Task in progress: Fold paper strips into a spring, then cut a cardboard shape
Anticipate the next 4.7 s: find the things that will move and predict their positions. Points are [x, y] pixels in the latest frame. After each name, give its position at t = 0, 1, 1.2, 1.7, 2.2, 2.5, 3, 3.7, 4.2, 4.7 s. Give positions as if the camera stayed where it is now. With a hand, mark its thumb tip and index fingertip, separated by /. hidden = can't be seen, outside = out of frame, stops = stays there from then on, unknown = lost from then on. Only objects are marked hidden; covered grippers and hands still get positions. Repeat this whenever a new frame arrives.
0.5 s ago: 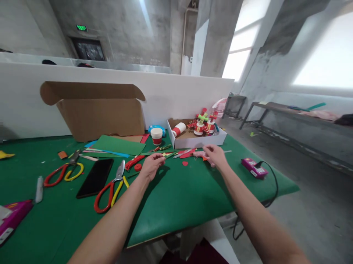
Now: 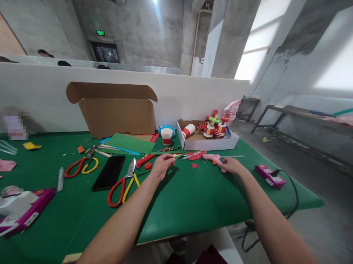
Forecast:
pink hot glue gun: [215, 159] [204, 154] [200, 154] [194, 156] [193, 156] [193, 156] [193, 156] [193, 156] [195, 155] [218, 158]
right hand: [220, 165]/[221, 166] [204, 157]/[205, 158] [199, 160]/[201, 158] [194, 163]/[194, 158] [194, 162]/[194, 162] [194, 162]/[193, 159] [193, 163]/[193, 158] [193, 163]/[193, 159] [195, 159]/[197, 160] [216, 162]/[220, 165]

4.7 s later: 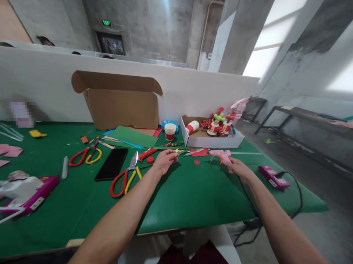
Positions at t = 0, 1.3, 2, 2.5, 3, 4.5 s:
right hand: [220, 160]/[223, 163] [175, 156]/[174, 148] [176, 152]/[176, 150] [176, 153]/[176, 151] [175, 153]/[175, 151] [178, 152]/[177, 151]

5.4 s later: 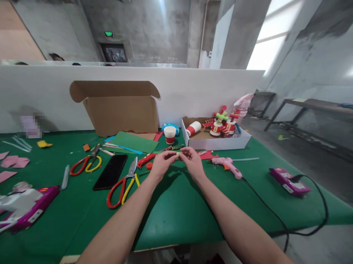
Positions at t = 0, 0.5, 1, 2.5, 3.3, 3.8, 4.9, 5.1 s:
left hand: [180, 155]/[178, 153] [179, 155]/[176, 155] [177, 153]/[176, 156] [173, 151]/[172, 154] [176, 154]/[172, 153] [171, 150]/[168, 150] [176, 155]/[173, 151] [177, 155]/[173, 150]

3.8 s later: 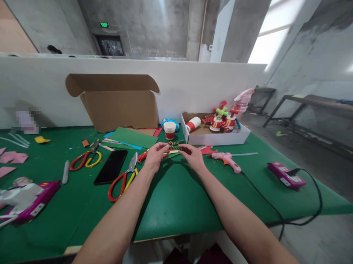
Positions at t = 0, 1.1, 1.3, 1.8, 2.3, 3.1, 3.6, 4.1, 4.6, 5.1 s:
left hand: [171, 145]/[168, 145] [176, 150]/[173, 146] [177, 150]/[173, 146] [176, 148]/[173, 150] [170, 142]/[167, 146] [171, 144]/[169, 144] [173, 148]/[173, 146] [171, 147]/[173, 145] [171, 147]/[173, 145] [167, 144]/[167, 142]

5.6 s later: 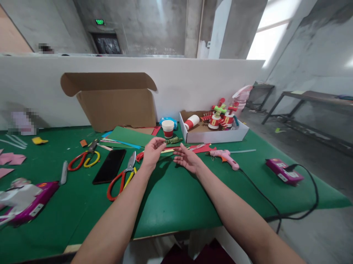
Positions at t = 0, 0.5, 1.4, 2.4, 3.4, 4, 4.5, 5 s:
green and yellow folded paper spring: [172, 141] [178, 148] [174, 147] [173, 145] [172, 145] [183, 157] [182, 162] [176, 149]
left hand: [167, 143]/[165, 140] [175, 155]/[176, 156] [172, 146]/[170, 145] [166, 140]/[165, 143] [165, 139]/[165, 144] [163, 138]/[164, 145] [181, 157]/[177, 157] [174, 151]/[172, 153]
right hand: [178, 143]/[174, 149] [178, 146]/[178, 147] [177, 148]/[178, 144] [180, 147]/[181, 141] [181, 144]/[181, 142] [182, 142]/[183, 141] [191, 138]/[188, 141] [186, 142]/[186, 144]

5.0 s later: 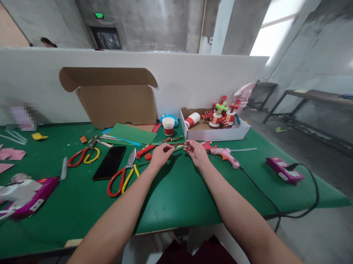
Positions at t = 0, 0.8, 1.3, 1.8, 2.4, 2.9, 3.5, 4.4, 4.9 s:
green and yellow folded paper spring: [176, 147] [179, 147] [174, 152] [174, 154] [172, 149] [170, 145] [173, 145] [175, 155] [174, 156]
left hand: [175, 148]/[173, 151] [179, 150]/[176, 151] [177, 148]/[175, 144] [176, 147]/[173, 147] [170, 143]/[168, 142] [164, 138]/[160, 140] [166, 140]/[162, 141] [173, 159]/[173, 154] [172, 158]/[172, 157]
right hand: [186, 140]/[186, 141] [178, 145]/[181, 145] [172, 154]/[173, 151] [172, 150]/[174, 149] [171, 152]/[172, 151] [176, 149]/[175, 145] [178, 148]/[176, 143] [176, 158]/[173, 152] [176, 157]/[174, 155]

